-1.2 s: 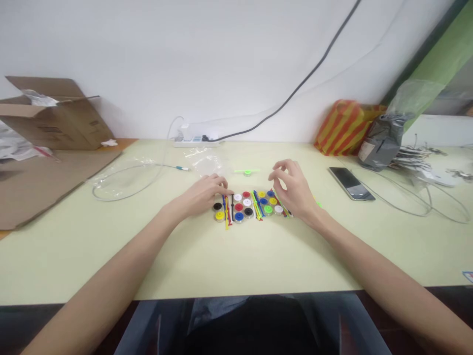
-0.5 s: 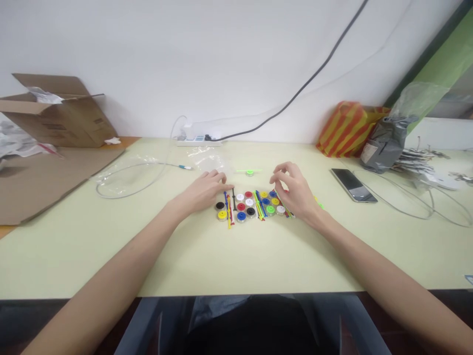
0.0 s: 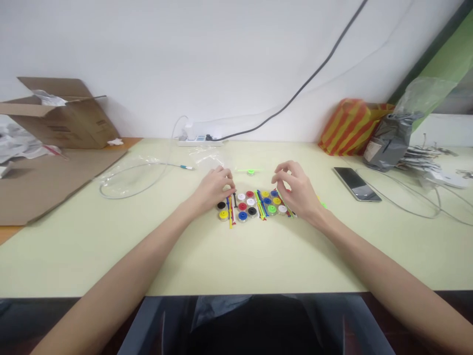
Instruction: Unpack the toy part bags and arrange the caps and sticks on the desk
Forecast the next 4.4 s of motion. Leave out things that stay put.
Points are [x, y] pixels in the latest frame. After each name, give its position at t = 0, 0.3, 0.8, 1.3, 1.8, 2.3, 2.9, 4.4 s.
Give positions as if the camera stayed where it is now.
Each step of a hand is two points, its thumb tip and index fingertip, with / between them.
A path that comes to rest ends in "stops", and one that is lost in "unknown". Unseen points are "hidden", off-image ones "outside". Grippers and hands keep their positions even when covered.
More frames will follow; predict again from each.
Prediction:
black stick: [235, 199] [235, 198] [234, 194] [234, 188] [241, 181] [240, 191] [225, 194] [231, 159]
left hand: [236, 190]/[234, 192] [237, 191]/[233, 194] [235, 192]/[233, 194] [234, 186]/[235, 188] [243, 178]/[239, 180] [247, 181]/[244, 193] [216, 199]/[197, 209] [224, 212]/[229, 203]
right hand: [282, 182]/[273, 186] [283, 181]/[275, 185] [284, 180]/[275, 185] [283, 182]/[274, 186] [271, 183]/[259, 172] [258, 189]/[261, 199] [237, 194]/[245, 196] [233, 157]/[243, 166]

